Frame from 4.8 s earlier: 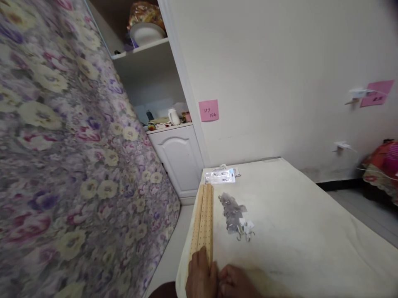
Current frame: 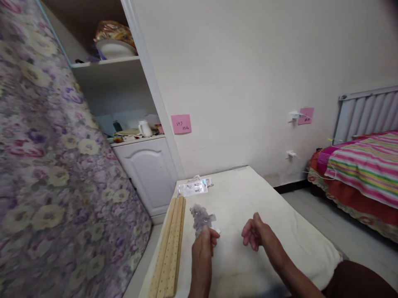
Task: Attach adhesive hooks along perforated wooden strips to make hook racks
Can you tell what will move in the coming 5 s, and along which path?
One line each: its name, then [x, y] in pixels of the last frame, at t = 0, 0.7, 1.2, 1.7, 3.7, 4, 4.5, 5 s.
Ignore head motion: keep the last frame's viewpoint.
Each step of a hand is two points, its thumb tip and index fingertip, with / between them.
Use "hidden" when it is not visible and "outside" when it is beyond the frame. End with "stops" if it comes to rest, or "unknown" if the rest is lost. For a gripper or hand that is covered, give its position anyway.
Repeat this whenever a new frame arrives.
perforated wooden strip: [174, 243] [174, 243] [174, 243] [174, 243] [243, 269] [242, 261] [240, 253] [240, 254]
left hand: [206, 228]/[218, 239] [196, 211]/[213, 228] [196, 213]/[212, 229] [203, 219]/[214, 234] unknown
right hand: [255, 214]/[244, 237] [261, 195]/[250, 221] [257, 196]/[249, 223] [256, 201]/[249, 228] [284, 265]/[274, 268] [286, 262]/[276, 253] [278, 252]/[268, 243] [250, 235]/[248, 238]

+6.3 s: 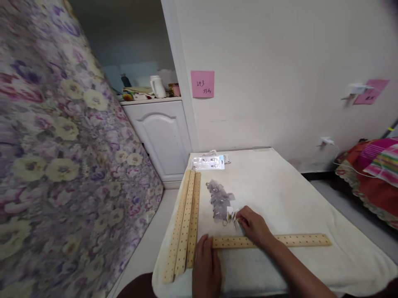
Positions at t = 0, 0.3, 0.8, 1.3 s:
white adhesive hook: [236, 221] [234, 221] [226, 228] [213, 238]
left hand: [212, 253]/[211, 238] [211, 254]/[211, 239] [210, 255]/[210, 241] [205, 258]/[208, 251]
right hand: [243, 220]/[237, 220] [241, 225]/[235, 226] [227, 225]/[227, 222] [216, 233]/[215, 235]

